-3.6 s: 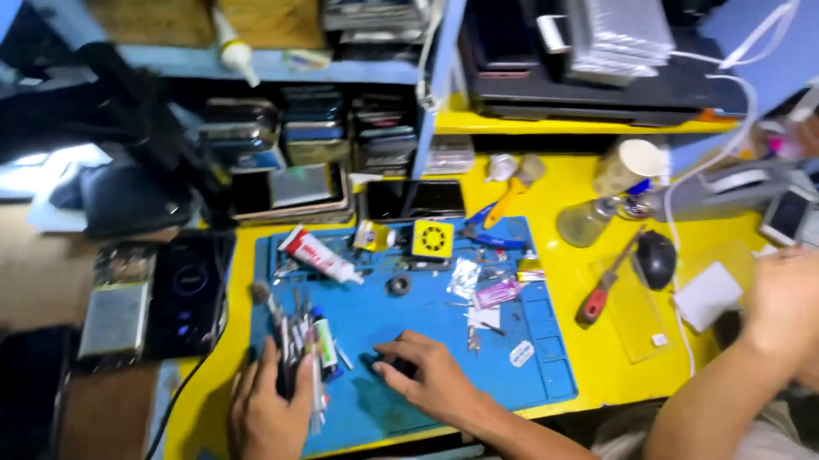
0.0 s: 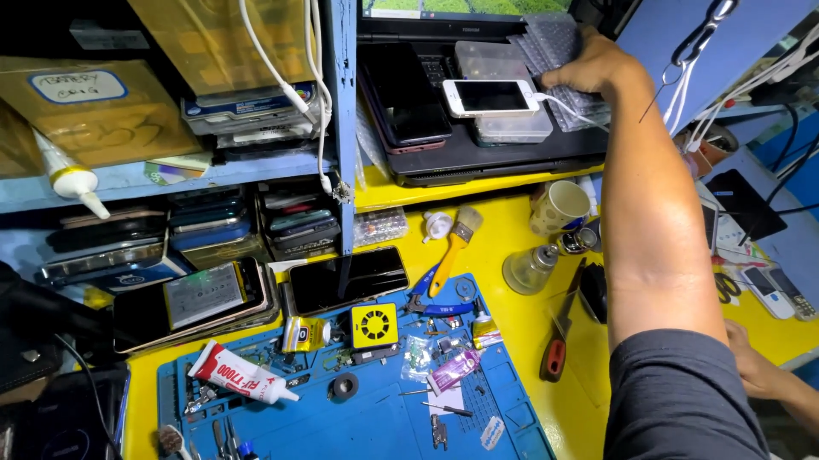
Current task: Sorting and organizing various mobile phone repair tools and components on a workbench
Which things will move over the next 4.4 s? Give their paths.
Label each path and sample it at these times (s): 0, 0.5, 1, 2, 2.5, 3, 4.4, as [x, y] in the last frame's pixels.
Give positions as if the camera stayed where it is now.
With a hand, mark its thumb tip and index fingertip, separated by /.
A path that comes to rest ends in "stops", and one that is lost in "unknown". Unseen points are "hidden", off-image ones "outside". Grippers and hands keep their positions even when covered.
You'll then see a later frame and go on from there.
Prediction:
stack of bubble wrap sleeves: [563, 70] [612, 117] [612, 117] [612, 117] [612, 117] hidden hidden
white phone with clear plastic boxes: [494, 98] [494, 98] [489, 100] [589, 43] [607, 45] [539, 65] hidden
smartphone in green case: hidden hidden hidden hidden hidden [457, 240] [339, 437]
right hand: [544, 86]/[583, 25] [527, 54]/[543, 29] [476, 95]/[505, 67] [540, 53]/[597, 65] [559, 64]/[608, 55] [496, 73]/[547, 63] outside/[380, 452]

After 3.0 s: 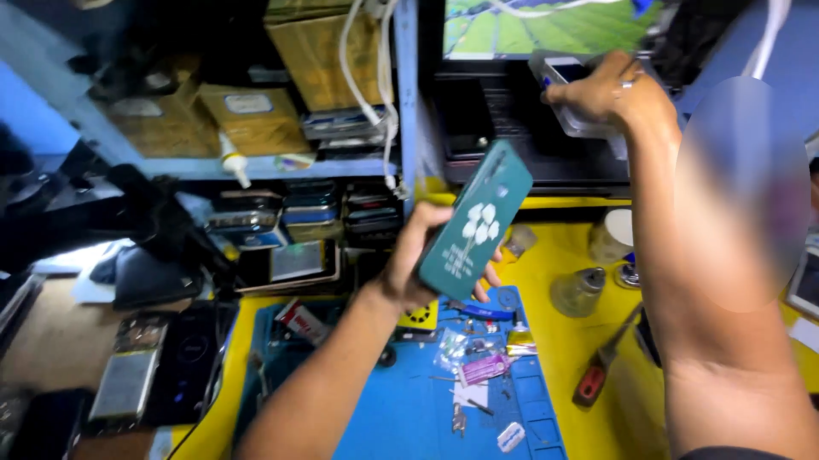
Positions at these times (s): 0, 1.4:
smartphone in green case: [476, 222] [368, 374]
left hand: [449, 208]/[503, 234] [400, 427]/[338, 342]
right hand: [542, 97]/[597, 91] outside/[402, 409]

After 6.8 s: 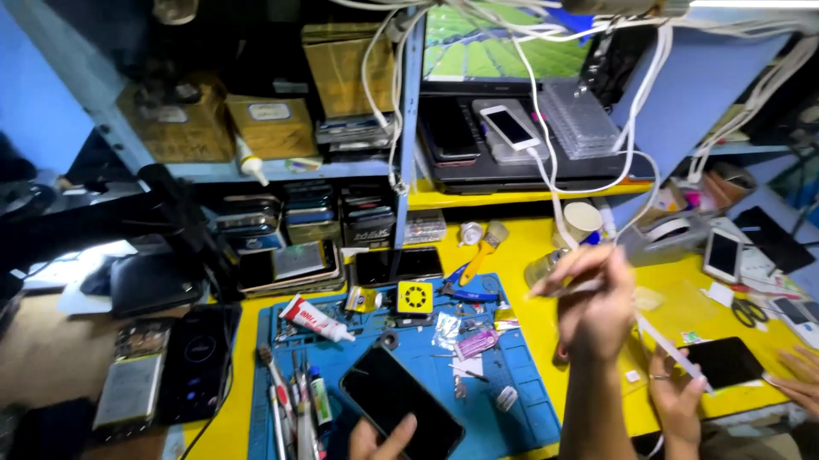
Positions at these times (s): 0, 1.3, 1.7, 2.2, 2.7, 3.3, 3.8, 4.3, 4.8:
smartphone in green case: [401, 406] [365, 362] [367, 365] [340, 366] [342, 364] [372, 330] stops
white charging cable: [558, 217] [539, 402] [540, 402] [542, 407] [510, 420] [502, 300] [490, 297] stops
left hand: [413, 419]/[400, 396] [352, 367]/[360, 347] [355, 366]/[363, 349] [342, 375]/[335, 346] [345, 375]/[339, 379] [390, 340]/[382, 320] [382, 346]/[376, 325] [380, 347]/[378, 331] [381, 347]/[382, 336]
right hand: [621, 251]/[577, 274] [428, 397]/[437, 391] [422, 405]/[423, 398] [426, 414]/[420, 407] [413, 409]/[417, 406] [419, 344]/[417, 338] [415, 343]/[423, 367] stops

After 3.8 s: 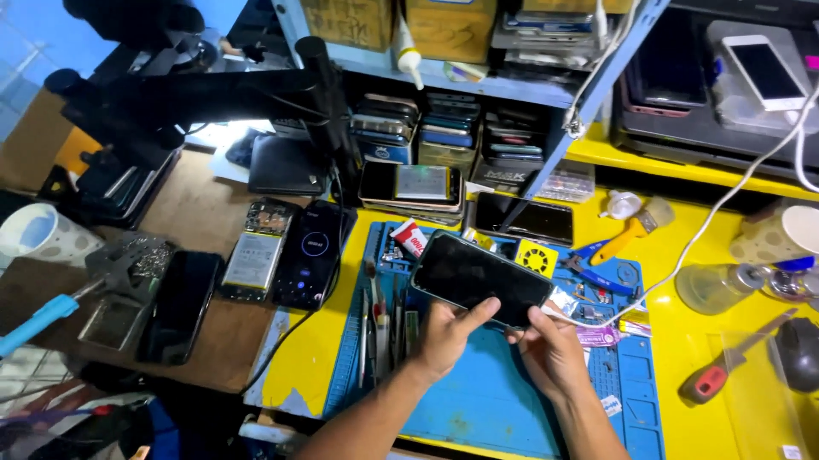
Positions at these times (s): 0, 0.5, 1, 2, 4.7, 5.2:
smartphone in green case: [482, 280] [481, 282] [480, 282] [480, 280] [734, 150] [538, 211]
white charging cable: [646, 294] [643, 284] [640, 285] [680, 286] outside [714, 268]
bunch of tweezers and thin hand tools: [381, 330] [381, 330] [381, 330] [381, 330] hidden [423, 334]
right hand: [528, 310]/[530, 339] [527, 311]/[524, 332] [529, 314]/[526, 334] [523, 317]/[516, 308] [735, 262]/[734, 241] [584, 269]/[560, 248]

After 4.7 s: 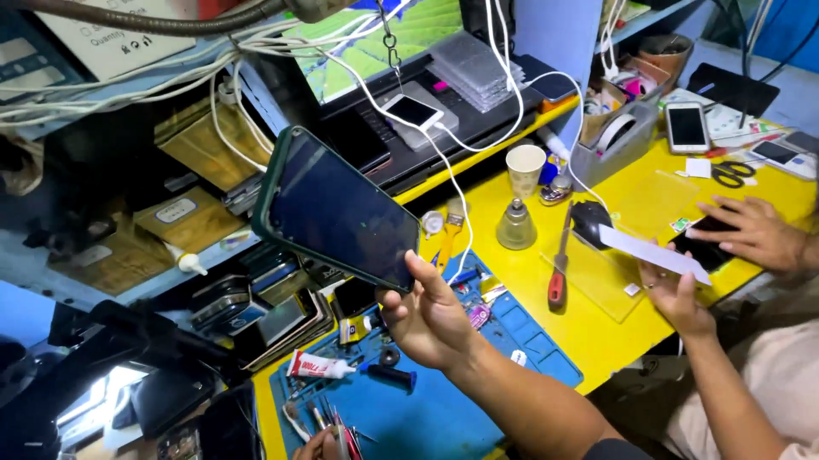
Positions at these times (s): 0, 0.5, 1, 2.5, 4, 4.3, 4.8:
smartphone in green case: [339, 211] [338, 292] [326, 322] [313, 340] [339, 288] [351, 313] [369, 354]
white charging cable: [466, 230] [458, 241] [445, 248] [451, 265] [442, 243] [444, 246] [448, 252]
bunch of tweezers and thin hand tools: hidden [344, 446] [309, 409] stops
right hand: [410, 253]/[382, 250] [395, 302]/[374, 301] [374, 327]/[356, 333] [368, 351]/[360, 359] [417, 345]/[378, 296] unknown

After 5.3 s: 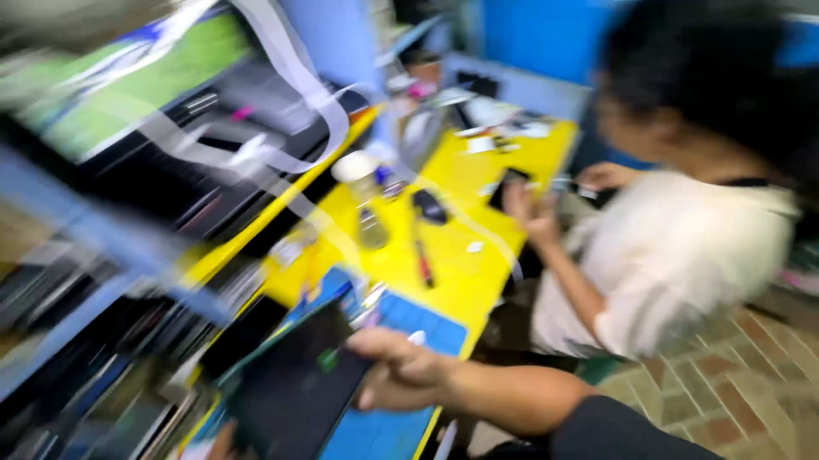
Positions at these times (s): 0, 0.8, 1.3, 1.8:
smartphone in green case: [297, 381] [247, 436] outside outside
white charging cable: [326, 230] [342, 275] [303, 253] [263, 285]
left hand: [263, 438]/[247, 418] [263, 425]/[257, 414] [268, 442]/[263, 437] outside/[206, 455]
right hand: [353, 344]/[330, 371] [311, 386]/[309, 389] [316, 388]/[318, 387] [253, 414]/[264, 422]

